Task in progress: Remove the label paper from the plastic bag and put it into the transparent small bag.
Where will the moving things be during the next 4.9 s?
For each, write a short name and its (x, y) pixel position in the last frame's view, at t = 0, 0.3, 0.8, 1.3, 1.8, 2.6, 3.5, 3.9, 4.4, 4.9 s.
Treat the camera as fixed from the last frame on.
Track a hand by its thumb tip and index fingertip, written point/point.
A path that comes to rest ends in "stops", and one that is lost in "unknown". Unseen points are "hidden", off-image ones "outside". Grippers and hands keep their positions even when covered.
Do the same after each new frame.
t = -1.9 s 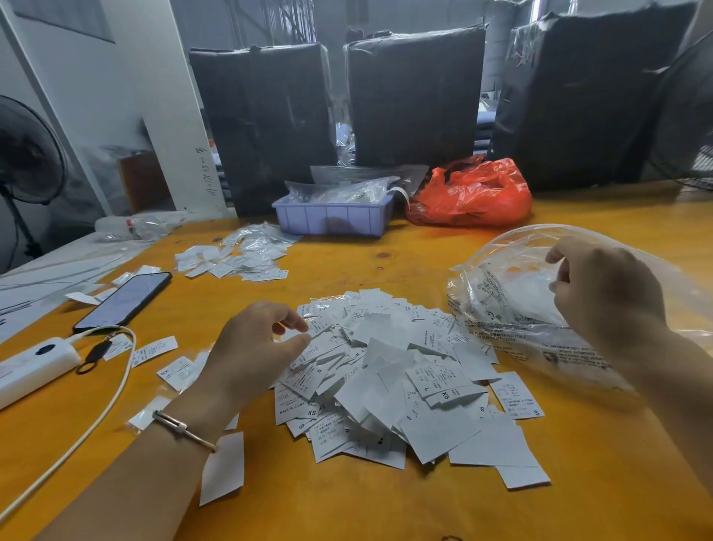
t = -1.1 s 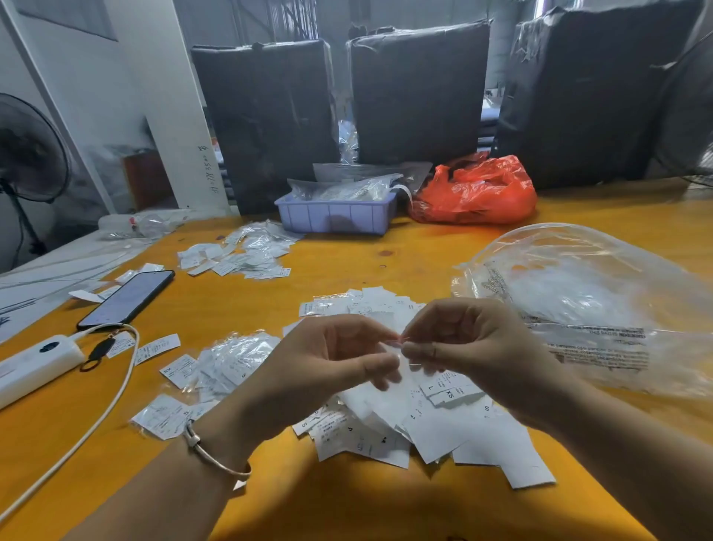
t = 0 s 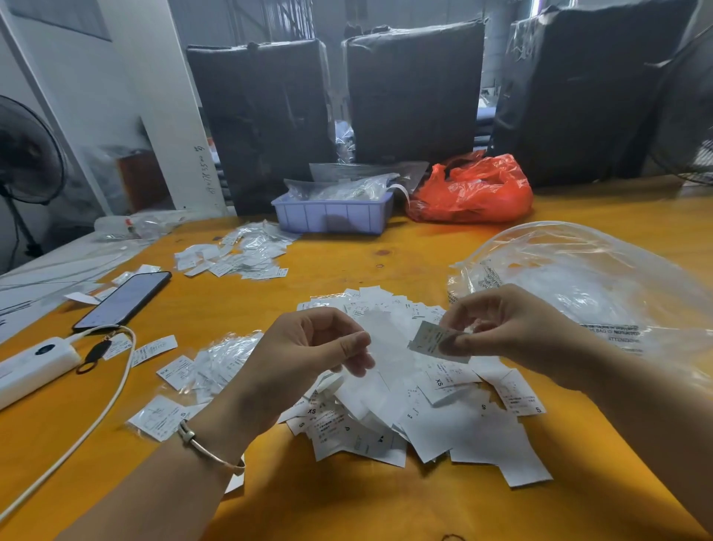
white printed label: (438, 341) (447, 313) (439, 326) (440, 329) (439, 362) (438, 322) (439, 312) (436, 313) (419, 324) (425, 341)
left hand: (366, 336)/(367, 344) (368, 339)/(371, 344) (374, 345)/(374, 347) (374, 350)/(376, 347) (381, 357)/(383, 358) (371, 343)/(365, 344) (372, 337)/(382, 323) (374, 343)/(385, 329) (375, 347)/(382, 336) (377, 343)/(392, 336)
right hand: (439, 349)/(443, 347) (448, 311)/(438, 322) (436, 328)/(429, 327) (437, 330)/(426, 331) (430, 362)/(421, 361) (431, 322)/(434, 324) (434, 310)/(428, 315) (432, 310)/(426, 318) (417, 324)/(412, 330) (419, 338)/(418, 344)

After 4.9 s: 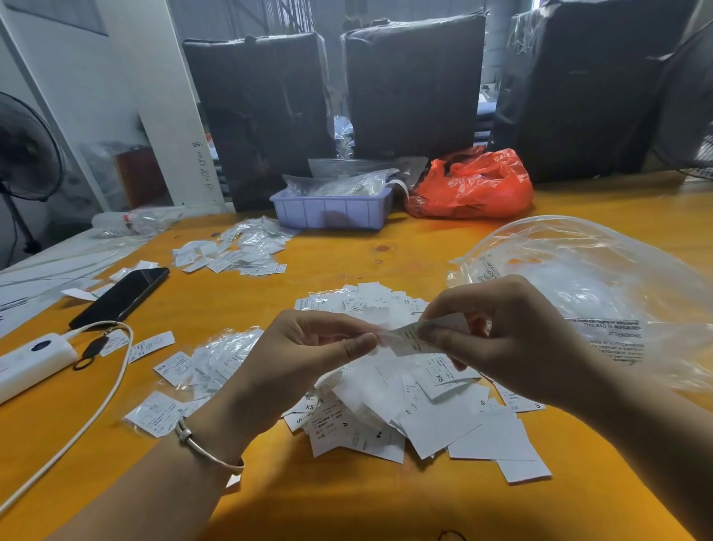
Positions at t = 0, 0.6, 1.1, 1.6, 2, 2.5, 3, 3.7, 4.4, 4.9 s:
white printed label: (423, 336) (397, 333) (383, 348) (365, 365) (367, 364) (304, 335) hidden hidden hidden hidden
small transparent bag: (373, 346) (379, 353) (380, 351) (365, 365) (367, 361) (304, 335) hidden hidden hidden hidden
small transparent bag: hidden hidden hidden hidden hidden hidden hidden hidden (391, 340) (369, 337)
left hand: (375, 338)/(390, 332) (384, 348)/(392, 344) (389, 345)/(386, 349) (387, 344)/(391, 344) (384, 339)/(381, 343) (307, 301)/(313, 300) (249, 324)/(257, 330) (342, 338)/(347, 333) (388, 331)/(396, 322) (383, 341)/(365, 358)
right hand: (418, 334)/(417, 339) (418, 322)/(424, 307) (411, 324)/(407, 314) (394, 339)/(385, 329) (390, 341)/(388, 344) (423, 300)/(420, 302) (533, 299)/(534, 279) (532, 282)/(552, 284) (405, 338)/(406, 334) (454, 379)/(437, 344)

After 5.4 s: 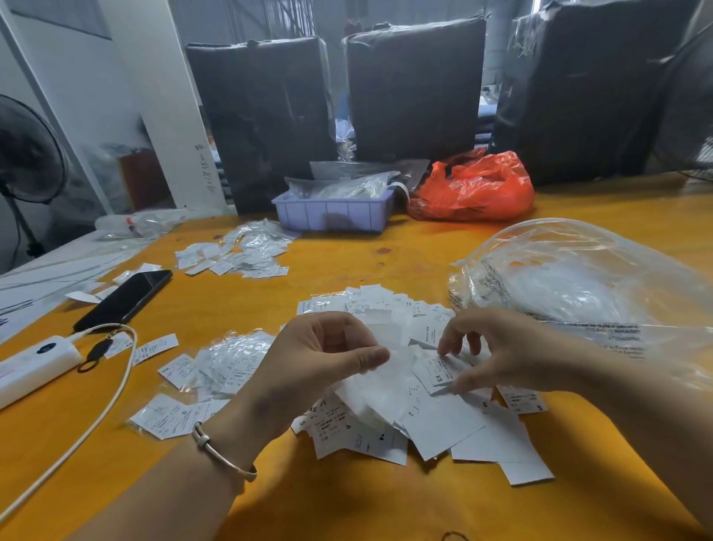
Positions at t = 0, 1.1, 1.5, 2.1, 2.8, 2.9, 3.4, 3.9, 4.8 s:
white printed XS label: (446, 370) (428, 327) (419, 345) (438, 273) (421, 287) (420, 293) (429, 308) (424, 322) (426, 327)
small transparent bag: (381, 345) (372, 336) (388, 363) (390, 338) (397, 361) (397, 361) (393, 367) (390, 373) (387, 376)
left hand: (389, 354)/(379, 358) (374, 334)/(361, 335) (409, 370)/(391, 375) (398, 343)/(393, 347) (397, 355)/(403, 357) (402, 351)/(404, 355) (397, 350)/(407, 359) (402, 362)/(415, 358) (389, 347)/(405, 348)
right hand: (442, 386)/(435, 356) (427, 320)/(417, 325) (408, 333)/(406, 344) (455, 285)/(455, 221) (431, 297)/(439, 240) (430, 302)/(435, 247) (448, 304)/(433, 261) (439, 312)/(426, 275) (447, 317)/(423, 291)

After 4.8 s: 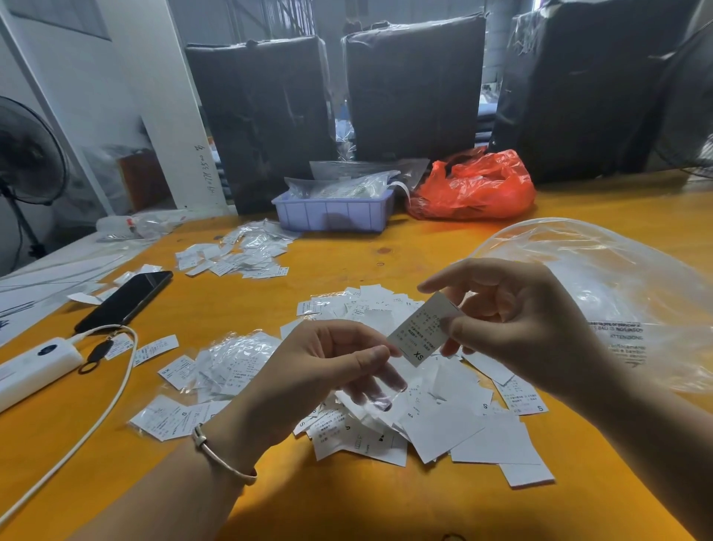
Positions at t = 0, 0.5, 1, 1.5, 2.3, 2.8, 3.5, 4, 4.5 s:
white printed XS label: (424, 329) (415, 344) (398, 369) (394, 359) (388, 365) (404, 350) (391, 365) hidden hidden
small transparent bag: (385, 377) (389, 378) (393, 378) (392, 363) (388, 365) (403, 351) (391, 365) (250, 360) hidden
left hand: (388, 348)/(404, 349) (397, 359)/(405, 362) (405, 371)/(408, 368) (399, 361)/(402, 334) (389, 339)/(394, 330) (381, 338)/(387, 348) (389, 337)/(389, 339) (249, 336)/(250, 340) (283, 306)/(283, 293)
right hand: (446, 318)/(422, 292) (430, 333)/(411, 303) (404, 354)/(403, 329) (412, 335)/(401, 319) (407, 361)/(390, 328) (416, 340)/(402, 316) (413, 331)/(405, 301) (522, 312)/(548, 303) (559, 284)/(560, 298)

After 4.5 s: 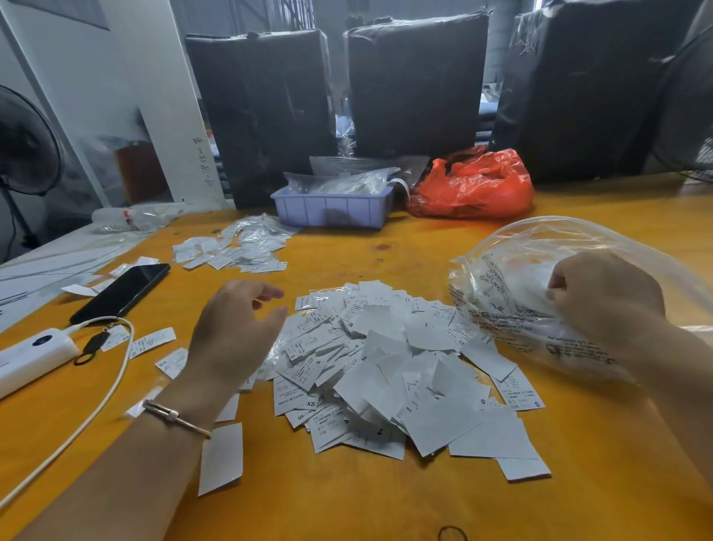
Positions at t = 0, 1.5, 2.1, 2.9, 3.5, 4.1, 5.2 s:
white printed label: (453, 379) (453, 379) (453, 379) (445, 365) (444, 328) (409, 360) (437, 298)
small transparent bag: hidden (414, 311) (379, 339) (376, 339) (364, 317) (394, 362) (391, 360)
left hand: (282, 300)/(282, 287) (382, 319)/(377, 277) (382, 338)/(373, 350) (384, 335)/(379, 339) (372, 332)/(374, 336) (402, 363)/(392, 362) (393, 348)/(398, 352)
right hand: (557, 283)/(558, 296) (436, 312)/(427, 308) (426, 318)/(435, 326) (437, 341)/(441, 339) (440, 319)/(452, 310) (399, 349)/(398, 349) (455, 291)/(446, 282)

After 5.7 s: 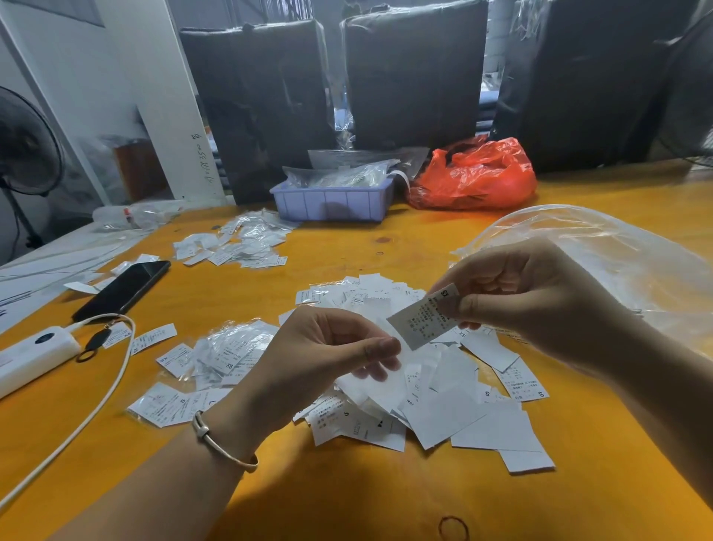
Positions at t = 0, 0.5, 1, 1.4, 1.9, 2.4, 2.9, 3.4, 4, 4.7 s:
white printed label: (426, 317) (425, 341) (429, 341) (415, 352) (413, 341) (441, 303) (461, 289) (455, 294) (444, 305) (397, 360)
left hand: (397, 343)/(398, 352) (404, 353)/(406, 365) (398, 347)/(402, 354) (406, 360)/(410, 364) (382, 324)/(391, 331) (342, 295)/(361, 310) (302, 285)/(325, 293) (287, 345)/(281, 356) (277, 371)/(273, 368) (404, 351)/(388, 345)
right hand: (443, 305)/(427, 304) (437, 330)/(425, 333) (437, 330)/(433, 332) (428, 343)/(420, 342) (425, 337)/(413, 316) (459, 298)/(427, 295) (476, 288)/(446, 278) (466, 291)/(440, 283) (460, 303)/(432, 296) (394, 333)/(389, 353)

